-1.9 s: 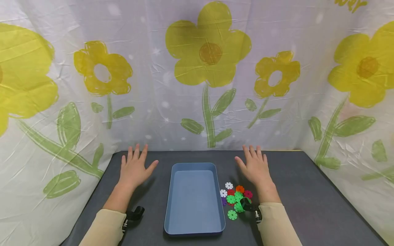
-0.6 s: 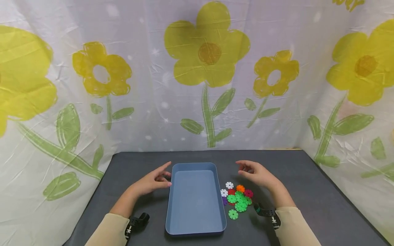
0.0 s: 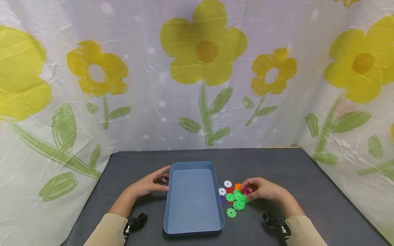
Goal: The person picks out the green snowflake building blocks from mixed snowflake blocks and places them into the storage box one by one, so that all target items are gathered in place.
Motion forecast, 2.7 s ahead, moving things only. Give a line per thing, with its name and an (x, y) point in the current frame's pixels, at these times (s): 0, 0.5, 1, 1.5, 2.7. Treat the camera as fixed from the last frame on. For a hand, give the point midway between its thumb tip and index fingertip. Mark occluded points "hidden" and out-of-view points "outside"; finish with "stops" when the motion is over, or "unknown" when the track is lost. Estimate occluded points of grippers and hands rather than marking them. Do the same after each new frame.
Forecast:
green snowflake block: (246, 199) (246, 199) (246, 198) (245, 197) (236, 174)
right hand: (238, 192) (240, 198) (240, 198) (240, 197) (229, 176)

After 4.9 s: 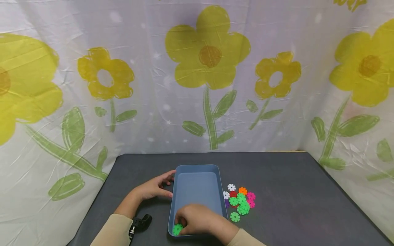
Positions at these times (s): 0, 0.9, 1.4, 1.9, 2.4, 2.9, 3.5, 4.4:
green snowflake block: (241, 197) (241, 197) (241, 197) (241, 197) (241, 197) (239, 200) (234, 200) (222, 174)
right hand: (175, 229) (189, 201) (214, 176) (233, 172) (236, 183) (228, 200) (228, 199) (218, 175)

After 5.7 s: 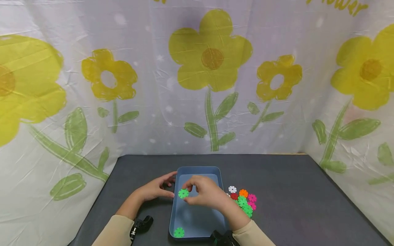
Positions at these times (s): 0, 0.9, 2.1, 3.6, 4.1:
green snowflake block: (183, 193) (181, 216) (179, 219) stops
right hand: (179, 194) (177, 215) (183, 201) (231, 175) (234, 185)

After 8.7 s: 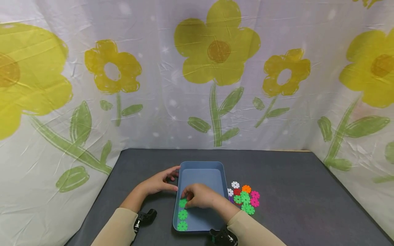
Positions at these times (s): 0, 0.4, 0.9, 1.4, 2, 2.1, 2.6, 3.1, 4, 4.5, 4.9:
green snowflake block: (244, 196) (244, 196) (244, 196) (244, 196) (244, 196) (244, 196) (244, 197) (243, 194) (234, 175) (215, 166) (197, 168)
right hand: (180, 201) (181, 194) (197, 183) (219, 175) (238, 185) (239, 188) (238, 195) (237, 195) (229, 177) (210, 168) (193, 169)

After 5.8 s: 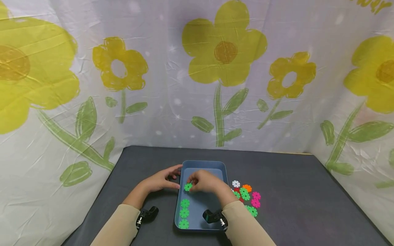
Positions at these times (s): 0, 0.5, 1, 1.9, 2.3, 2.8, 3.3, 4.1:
green snowflake block: (188, 187) (186, 194) stops
green snowflake block: (236, 195) (236, 195) (236, 195) (236, 195) (236, 195) (236, 194) (235, 192) (236, 179)
right hand: (184, 186) (184, 192) (193, 183) (232, 175) (234, 187) (231, 194) (230, 191) (231, 179)

